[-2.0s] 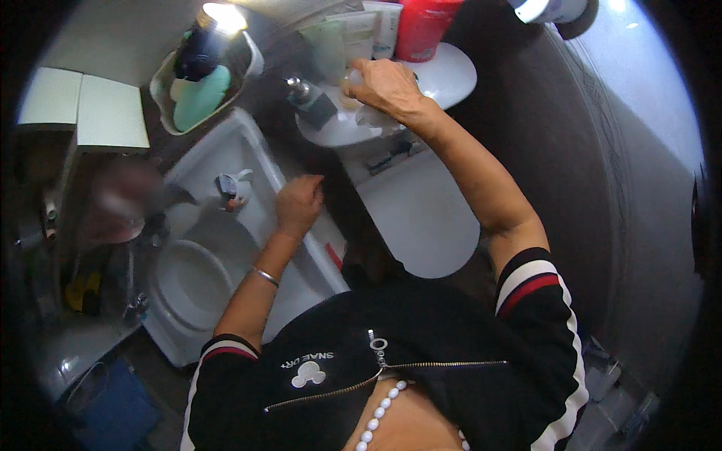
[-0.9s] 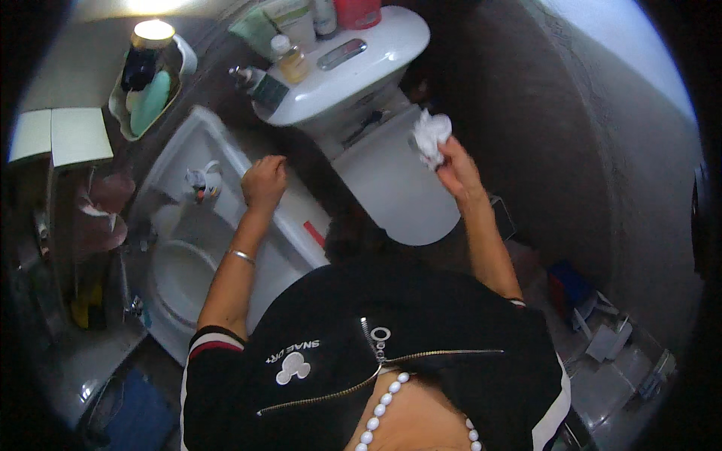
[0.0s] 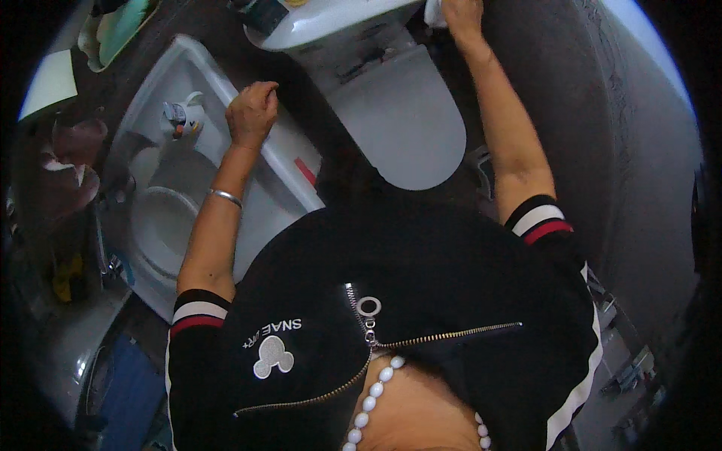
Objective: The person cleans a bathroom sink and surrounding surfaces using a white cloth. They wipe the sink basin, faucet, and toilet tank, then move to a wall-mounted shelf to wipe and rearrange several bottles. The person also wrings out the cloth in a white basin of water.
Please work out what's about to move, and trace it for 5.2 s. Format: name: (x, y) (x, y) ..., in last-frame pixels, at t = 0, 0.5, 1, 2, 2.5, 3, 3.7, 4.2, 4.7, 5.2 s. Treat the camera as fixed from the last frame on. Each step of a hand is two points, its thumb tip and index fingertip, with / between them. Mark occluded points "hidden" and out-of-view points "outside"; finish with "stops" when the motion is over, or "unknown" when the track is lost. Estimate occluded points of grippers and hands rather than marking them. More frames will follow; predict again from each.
white cloth: (434, 12) (336, 77) (382, 92) (463, 141) (510, 171) (583, 164) (658, 173) hidden hidden hidden
left hand: (272, 93)/(274, 86) (271, 92)/(272, 84) (354, 104)/(351, 84) (357, 105)/(355, 92) (283, 137)/(279, 134) (280, 132)/(276, 132) (288, 132)/(283, 133) (300, 132)/(299, 126) (445, 98)/(443, 87) (464, 72)/(461, 61)
right hand: outside (346, 46)/(342, 36) (382, 91)/(380, 72) (470, 134)/(459, 130) (528, 164)/(520, 156) (603, 150)/(596, 141) (678, 159)/(678, 152) unknown

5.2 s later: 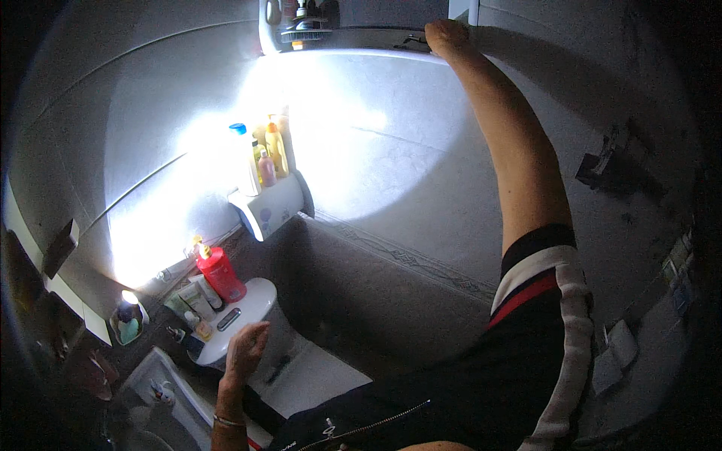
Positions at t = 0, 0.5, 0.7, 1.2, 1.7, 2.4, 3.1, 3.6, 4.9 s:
white cloth: hidden hidden hidden hidden (379, 16) (385, 23) (390, 29) (351, 48) hidden
left hand: (264, 333)/(265, 329) (257, 382)/(257, 378) (260, 387)/(259, 382) (261, 401)/(260, 398) (261, 399)/(259, 394) (277, 405)/(276, 403) (271, 406)/(271, 404) (242, 425)/(237, 419) (228, 430)/(207, 430)
right hand: (434, 35)/(438, 38) (436, 36)/(439, 37) (439, 33)/(443, 34) (438, 30)/(444, 35) (373, 4)/outside (322, 43)/(330, 45) (389, 18)/(392, 19) (364, 59)/(352, 48) (282, 72)/(274, 64)

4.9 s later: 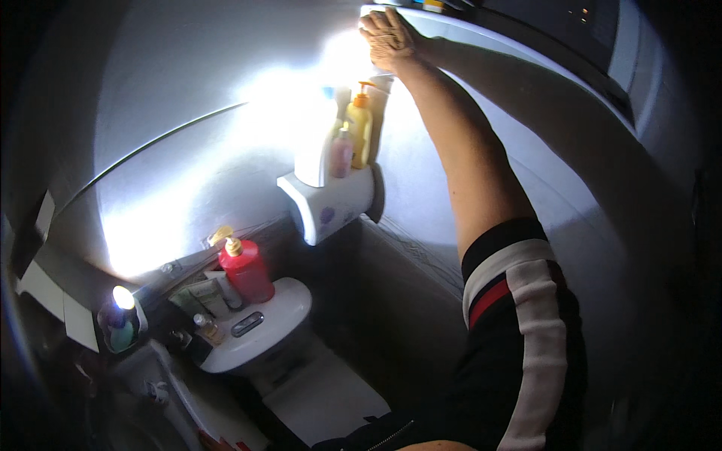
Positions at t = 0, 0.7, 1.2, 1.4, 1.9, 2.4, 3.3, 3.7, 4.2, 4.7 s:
white cloth: hidden hidden (599, 194) hidden hidden hidden (376, 394) (367, 388) (379, 381) (403, 363)
left hand: (225, 436)/(201, 432) (220, 423)/(199, 416) (229, 402)/(210, 392) (226, 401)/(207, 390) (211, 418)/(195, 408) (211, 429)/(191, 419) (379, 401)/(375, 383) (357, 389)/(355, 381) (344, 368)/(343, 363) (336, 150)/(277, 122)
right hand: (382, 35)/(374, 22) (578, 137)/(593, 105) (594, 218)/(588, 202) (610, 197)/(614, 174) (528, 236)/(521, 225) (550, 179)/(544, 159) (388, 384)/(379, 381) (384, 381)/(378, 372) (393, 369)/(379, 364) (415, 344)/(396, 349)

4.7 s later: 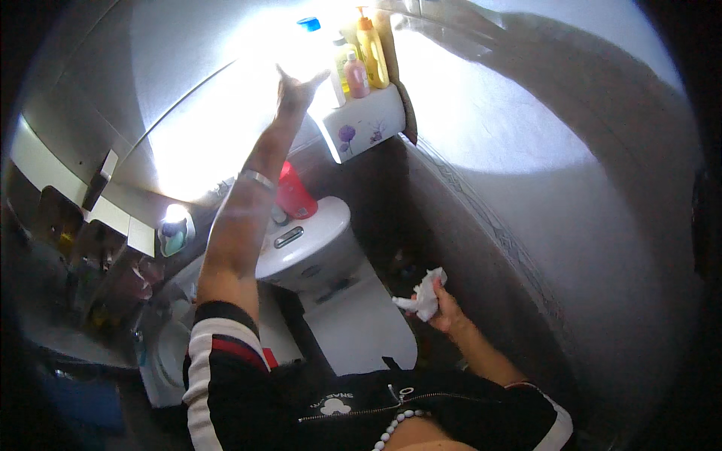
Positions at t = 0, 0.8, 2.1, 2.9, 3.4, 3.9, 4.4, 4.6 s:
white cloth: (424, 295) (439, 313) (370, 255) (369, 221) (355, 291) (431, 320) (444, 308) (425, 222)
white bottle with blue cap: (322, 65) (308, 71) (309, 278) (284, 309) (264, 283) (272, 267) (289, 215) (285, 214)
left hand: (333, 73)/(287, 59) (333, 61)/(293, 53) (354, 279)/(291, 229) (289, 259)/(291, 237) (241, 248)/(257, 235) (283, 248)/(273, 240) (306, 216)/(294, 209) (306, 218)/(290, 210)
right hand: (439, 277)/(422, 280) (453, 296)/(441, 295) (365, 253)/(347, 250) (383, 218)/(369, 202) (374, 297)/(362, 290) (434, 308)/(428, 309) (446, 298)/(443, 299) (432, 226)/(430, 216)

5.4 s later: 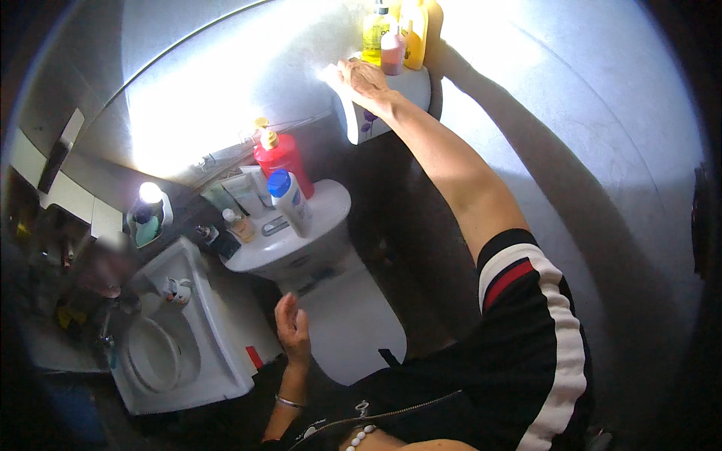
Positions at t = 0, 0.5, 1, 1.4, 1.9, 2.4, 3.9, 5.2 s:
white cloth: (334, 77) (422, 228) (427, 288) (426, 289) (425, 292) (428, 293) (331, 73) (330, 77)
small pink bottle: (393, 51) (393, 51) (393, 51) (392, 44) (405, 46) (400, 43) (280, 291) (293, 301)
clear yellow bottle with black cap: (375, 37) (375, 37) (375, 37) (376, 27) (380, 29) (377, 30) (262, 269) (272, 279)
left hand: (302, 310)/(290, 294) (329, 140)/(317, 119) (398, 58)/(357, 42) (404, 61)/(369, 45) (407, 58)/(386, 32) (406, 57)/(385, 34) (295, 303)/(259, 280) (312, 308)/(276, 288)
right hand: (337, 71)/(345, 73) (432, 214)/(426, 213) (435, 275)/(427, 273) (432, 276)/(424, 274) (432, 278)/(426, 276) (436, 279)/(428, 277) (338, 76)/(337, 71) (337, 78)/(335, 70)

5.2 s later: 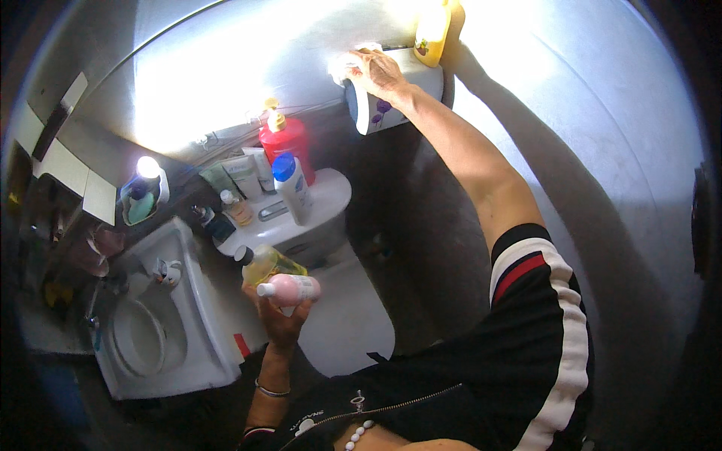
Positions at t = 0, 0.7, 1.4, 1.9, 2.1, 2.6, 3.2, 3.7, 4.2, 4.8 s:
white cloth: (343, 65) (377, 38) (391, 79) (392, 54) (395, 68) (412, 55) (432, 41) (433, 37) (425, 51) (407, 58)
small pink bottle: (291, 290) (279, 301) (277, 298) (294, 218) (322, 117) (370, 37) (385, 43) (383, 45) (376, 41) (377, 43)
clear yellow bottle with black cap: (271, 265) (257, 277) (255, 275) (271, 190) (295, 97) (340, 32) (354, 28) (353, 28) (344, 30) (344, 30)
tall yellow pump bottle: (432, 30) (432, 30) (432, 30) (432, 30) (432, 30) (424, 24) (410, 28) (408, 29) (394, 24) (392, 29)
left hand: (309, 298)/(273, 276) (300, 306)/(266, 288) (297, 305)/(260, 284) (316, 230)/(269, 199) (343, 137)/(303, 103) (384, 52)/(354, 28) (393, 55)/(371, 31) (393, 55)/(369, 30) stops
right hand: (350, 68)/(348, 60) (375, 23)/(382, 28) (399, 77)/(388, 68) (384, 73)/(381, 57) (401, 75)/(398, 64) (414, 49)/(421, 52) (416, 17)/(417, 11) (404, 14)/(407, 15) (408, 30)/(407, 27) (413, 66)/(408, 63)

